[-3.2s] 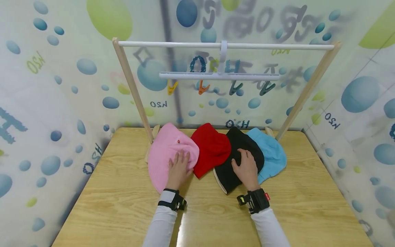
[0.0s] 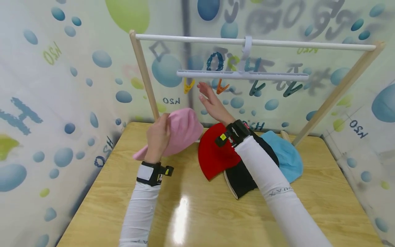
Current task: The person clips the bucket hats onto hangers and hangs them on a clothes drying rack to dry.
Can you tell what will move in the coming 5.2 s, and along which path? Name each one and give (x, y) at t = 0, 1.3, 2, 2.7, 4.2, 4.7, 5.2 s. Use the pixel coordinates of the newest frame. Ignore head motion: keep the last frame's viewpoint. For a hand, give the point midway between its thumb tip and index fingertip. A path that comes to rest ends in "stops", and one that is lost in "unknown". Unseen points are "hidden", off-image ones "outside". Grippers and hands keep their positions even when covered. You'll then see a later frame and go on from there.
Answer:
pink bucket hat: (177, 132) (179, 132) (182, 129) (185, 128) (177, 125) (176, 124) (170, 124)
white hanger with colored clips: (241, 75) (244, 77) (243, 79) (241, 78) (240, 74) (240, 75) (230, 75)
left hand: (166, 118) (167, 115) (173, 112) (178, 109) (168, 106) (164, 106) (157, 106)
right hand: (196, 91) (191, 85) (187, 87) (180, 88) (189, 93) (193, 106) (199, 113)

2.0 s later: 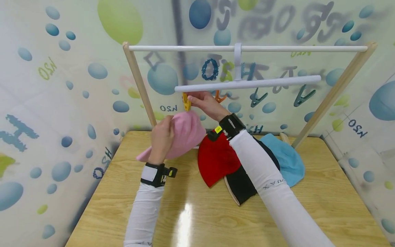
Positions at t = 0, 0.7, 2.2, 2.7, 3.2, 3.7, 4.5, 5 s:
pink bucket hat: (180, 136) (183, 134) (175, 132) (174, 131) (168, 131) (165, 133) (167, 137) (169, 138)
white hanger with colored clips: (238, 84) (236, 83) (235, 78) (235, 80) (225, 80) (215, 78) (209, 73) (209, 73)
left hand: (170, 119) (174, 117) (164, 114) (160, 114) (153, 114) (150, 117) (152, 125) (156, 124)
right hand: (183, 95) (176, 95) (185, 100) (190, 112) (196, 119) (201, 123) (209, 127) (211, 128)

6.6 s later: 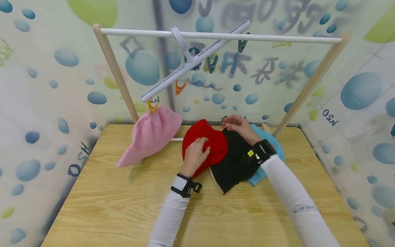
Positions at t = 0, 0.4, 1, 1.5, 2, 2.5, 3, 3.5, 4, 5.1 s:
red bucket hat: (204, 144) (204, 144) (204, 144) (200, 144) (197, 143) (190, 142) (186, 140) (186, 138) (184, 135) (175, 139)
left hand: (205, 144) (213, 151) (213, 156) (208, 156) (206, 156) (196, 153) (188, 147) (184, 138) (179, 132) (167, 127)
right hand: (222, 122) (225, 123) (224, 126) (223, 127) (222, 127) (217, 124) (212, 122) (206, 119) (197, 111) (184, 85)

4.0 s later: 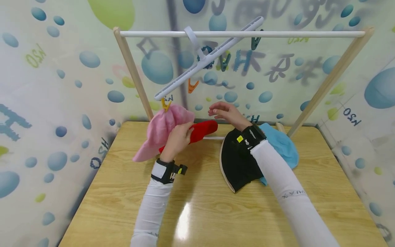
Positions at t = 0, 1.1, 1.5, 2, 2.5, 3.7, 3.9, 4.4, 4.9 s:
red bucket hat: (196, 132) (187, 136) (188, 137) (189, 134) (190, 132) (195, 120) (196, 118) stops
left hand: (191, 129) (179, 124) (180, 125) (181, 123) (180, 120) (185, 105) (186, 103) (185, 100) (183, 99)
right hand: (209, 109) (197, 83) (195, 86) (195, 86) (193, 83) stops

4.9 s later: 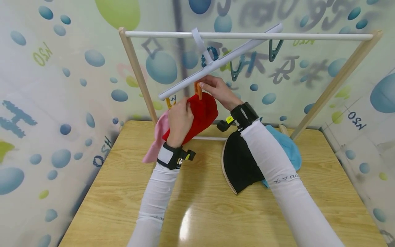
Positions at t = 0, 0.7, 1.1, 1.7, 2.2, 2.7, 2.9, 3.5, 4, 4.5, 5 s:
black bucket hat: (243, 161) (243, 161) (243, 161) (243, 161) (243, 161) (243, 161) (243, 161) (243, 161) (243, 161) (259, 157) (258, 155)
left hand: (187, 100) (184, 105) (183, 112) (180, 114) (180, 118) (210, 129) (222, 138) (239, 152) (243, 154) (251, 157) (254, 170)
right hand: (195, 83) (199, 87) (207, 93) (215, 100) (223, 107) (234, 110) (239, 110) (257, 117) (270, 127) (272, 140) (270, 145)

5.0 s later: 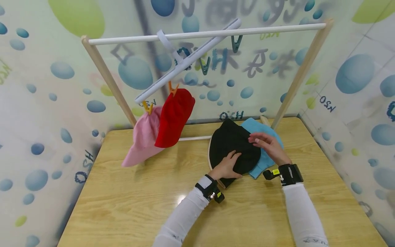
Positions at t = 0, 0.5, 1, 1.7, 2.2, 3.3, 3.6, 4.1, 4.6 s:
black bucket hat: (234, 149) (228, 147) (221, 145) (219, 143) (212, 140) (193, 138) (190, 137) (188, 131) (187, 125)
left hand: (238, 164) (234, 162) (229, 158) (230, 154) (221, 150) (204, 137) (200, 133) (193, 124) (187, 119)
right hand: (250, 138) (246, 143) (247, 143) (244, 140) (242, 133) (234, 121) (232, 118) (230, 114) (227, 111)

